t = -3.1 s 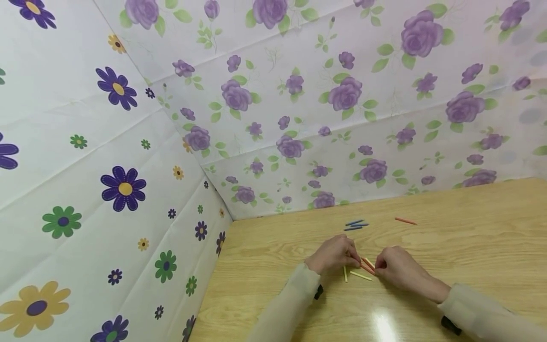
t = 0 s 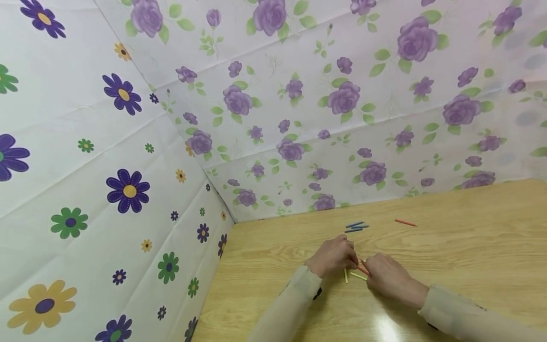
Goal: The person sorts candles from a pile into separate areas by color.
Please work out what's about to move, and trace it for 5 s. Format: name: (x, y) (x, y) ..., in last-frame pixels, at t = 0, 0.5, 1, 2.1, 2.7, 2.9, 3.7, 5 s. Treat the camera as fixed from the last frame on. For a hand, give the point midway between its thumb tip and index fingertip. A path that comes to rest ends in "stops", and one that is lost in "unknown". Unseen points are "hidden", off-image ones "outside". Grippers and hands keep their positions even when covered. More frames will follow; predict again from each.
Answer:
red candle: (362, 269) (362, 268) (362, 266) (369, 255) (374, 251) (375, 249) (380, 241) (392, 230)
red candle: (364, 267) (365, 266) (367, 261) (389, 247) (402, 238) (404, 238) (416, 231) (416, 221)
left hand: (351, 263) (350, 262) (349, 260) (355, 250) (360, 247) (361, 245) (366, 238) (377, 226)
right hand: (369, 274) (370, 274) (368, 270) (391, 256) (401, 245) (404, 244) (418, 235) (418, 224)

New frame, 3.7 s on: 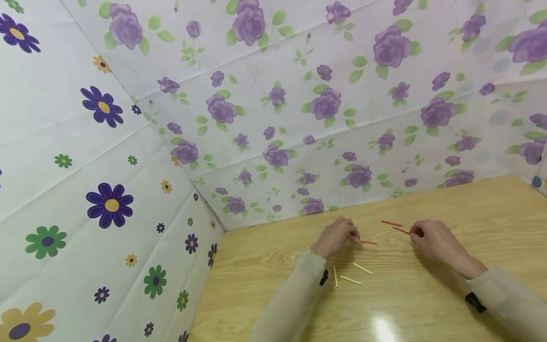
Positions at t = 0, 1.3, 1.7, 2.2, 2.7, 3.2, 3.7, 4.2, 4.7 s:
red candle: (368, 242) (379, 230) (382, 229) (387, 229) (387, 228) stops
left hand: (354, 240) (364, 227) (368, 226) (372, 226) stops
right hand: (403, 234) (403, 223) stops

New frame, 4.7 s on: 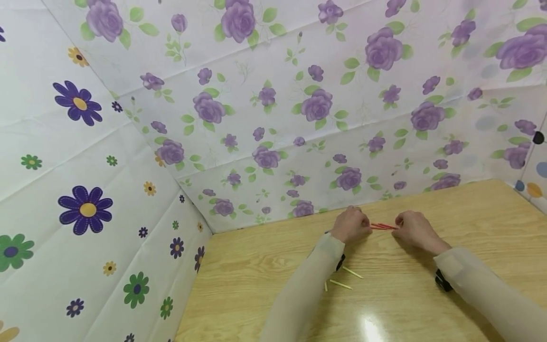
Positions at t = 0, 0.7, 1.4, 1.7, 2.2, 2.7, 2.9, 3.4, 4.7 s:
left hand: (364, 227) (358, 228) (348, 235) (343, 237) (335, 245) (327, 253) (324, 256) (326, 267) (328, 279)
right hand: (390, 227) (384, 230) (370, 242) (366, 249) (361, 256) (358, 260) (358, 262) (358, 267) (358, 277)

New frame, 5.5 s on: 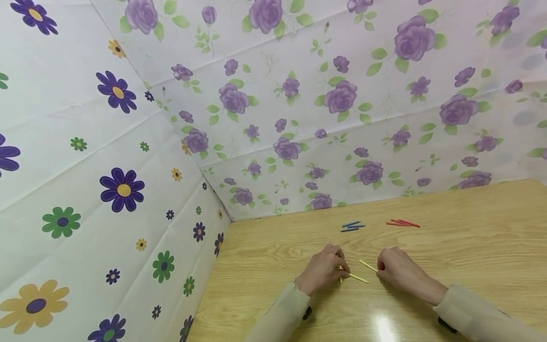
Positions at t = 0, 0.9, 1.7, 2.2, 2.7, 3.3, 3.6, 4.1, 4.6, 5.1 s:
yellow candle: (357, 277) (357, 277) (353, 273) (342, 267) (330, 258) (321, 248) (319, 246) (318, 243) (315, 239) (314, 236)
yellow candle: (368, 266) (366, 267) (363, 266) (358, 262) (349, 256) (339, 252) (336, 249) (329, 245) (324, 243) (319, 241)
left hand: (344, 272) (344, 271) (338, 267) (327, 261) (316, 256) (308, 250) (307, 248) (305, 246) (304, 242) (302, 240)
right hand: (374, 273) (373, 271) (372, 271) (368, 264) (359, 259) (346, 253) (342, 249) (334, 244) (329, 240) (325, 239)

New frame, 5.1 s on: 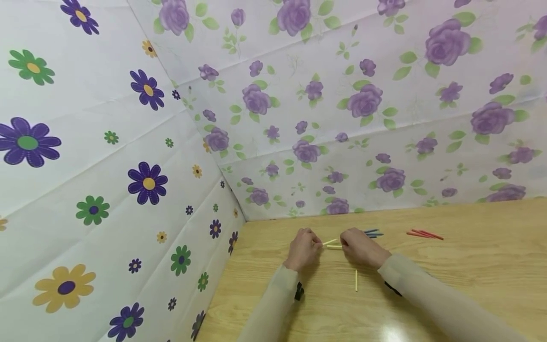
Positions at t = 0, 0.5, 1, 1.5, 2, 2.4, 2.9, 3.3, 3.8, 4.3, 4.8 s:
left hand: (317, 244) (316, 245) (315, 245) (315, 245) (315, 245) (315, 243) (322, 248) (330, 260) (333, 265) (334, 268) (335, 271)
right hand: (341, 245) (341, 244) (340, 243) (341, 242) (341, 245) (350, 246) (347, 259) (351, 267) stops

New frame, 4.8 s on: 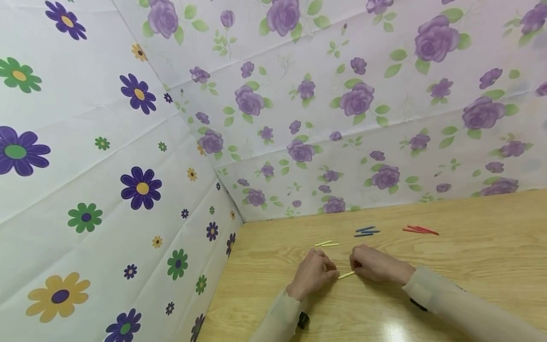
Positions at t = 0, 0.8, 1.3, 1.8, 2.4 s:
yellow candle: (346, 276) (341, 270) (329, 259) (325, 251) (325, 248)
left hand: (333, 269) (330, 270) (318, 262) (314, 253) (313, 251)
right hand: (348, 269) (344, 264) (341, 253) (345, 252) (355, 253)

